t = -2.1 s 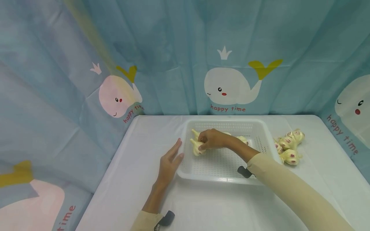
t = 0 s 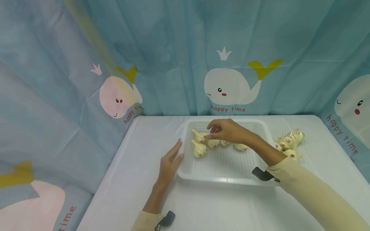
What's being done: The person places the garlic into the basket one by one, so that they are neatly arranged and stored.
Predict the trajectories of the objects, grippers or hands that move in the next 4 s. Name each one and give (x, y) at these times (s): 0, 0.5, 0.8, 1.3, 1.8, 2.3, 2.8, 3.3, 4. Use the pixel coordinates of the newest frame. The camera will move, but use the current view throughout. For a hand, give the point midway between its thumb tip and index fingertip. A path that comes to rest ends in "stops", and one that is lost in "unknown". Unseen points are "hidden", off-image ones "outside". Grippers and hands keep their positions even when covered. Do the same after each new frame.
pale yellow garlic bulb: (291, 155) (291, 155) (291, 155) (291, 155) (291, 155) (291, 155) (291, 155) (292, 158) (299, 162)
right hand: (204, 135) (223, 131) (238, 133) (264, 135) (285, 141) (289, 147) (289, 151) (289, 154) (296, 161)

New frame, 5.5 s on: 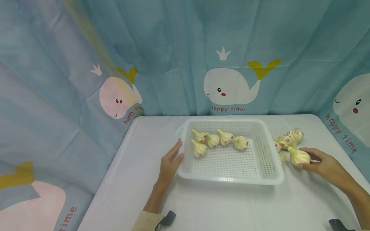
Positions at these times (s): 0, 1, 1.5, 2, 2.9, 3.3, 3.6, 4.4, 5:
pale yellow garlic bulb: (300, 158) (292, 145) (285, 141) (275, 137) (260, 128) (256, 123) (251, 120) (235, 120) (223, 127)
right hand: (298, 157) (291, 145) (285, 142) (276, 139) (259, 129) (255, 124) (249, 120) (233, 120) (220, 127)

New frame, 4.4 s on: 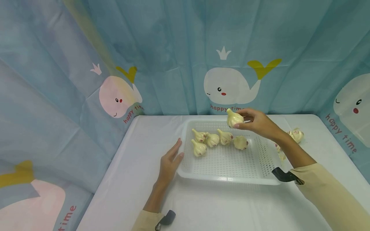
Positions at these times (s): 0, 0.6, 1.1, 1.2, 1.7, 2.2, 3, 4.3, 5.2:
pale yellow garlic bulb: (235, 119) (223, 126) (216, 133) (215, 134) (212, 140) (212, 144) (214, 149) (215, 151) (216, 152)
right hand: (232, 120) (220, 127) (213, 134) (212, 135) (210, 141) (209, 146) (212, 151) (213, 152) (215, 148)

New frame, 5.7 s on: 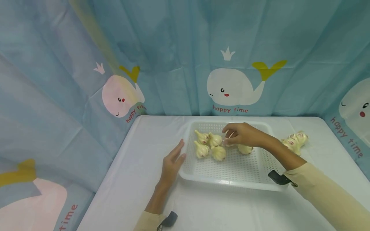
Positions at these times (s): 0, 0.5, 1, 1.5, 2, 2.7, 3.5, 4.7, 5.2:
pale yellow garlic bulb: (301, 138) (301, 138) (301, 138) (301, 138) (301, 138) (301, 138) (306, 144) (314, 144) (310, 139)
right hand: (221, 139) (237, 131) (265, 125) (289, 123) (299, 126) (302, 133) (305, 139) (312, 143) (309, 138)

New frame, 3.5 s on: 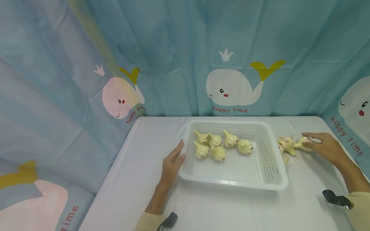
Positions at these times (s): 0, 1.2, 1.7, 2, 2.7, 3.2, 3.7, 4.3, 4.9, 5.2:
pale yellow garlic bulb: (305, 144) (313, 143) (309, 138) (305, 134) (291, 126) (279, 118) (267, 115) (257, 113) (244, 118) (240, 125)
right hand: (305, 139) (311, 143) (308, 137) (304, 133) (288, 125) (278, 117) (266, 112) (255, 110) (241, 116) (236, 123)

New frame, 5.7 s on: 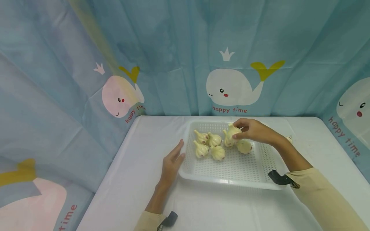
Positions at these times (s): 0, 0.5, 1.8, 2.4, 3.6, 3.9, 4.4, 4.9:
pale yellow garlic bulb: (234, 134) (232, 147) (233, 151) (233, 153) stops
right hand: (229, 133) (228, 146) (229, 150) (229, 153) (230, 153) (230, 150) (232, 143) (244, 134)

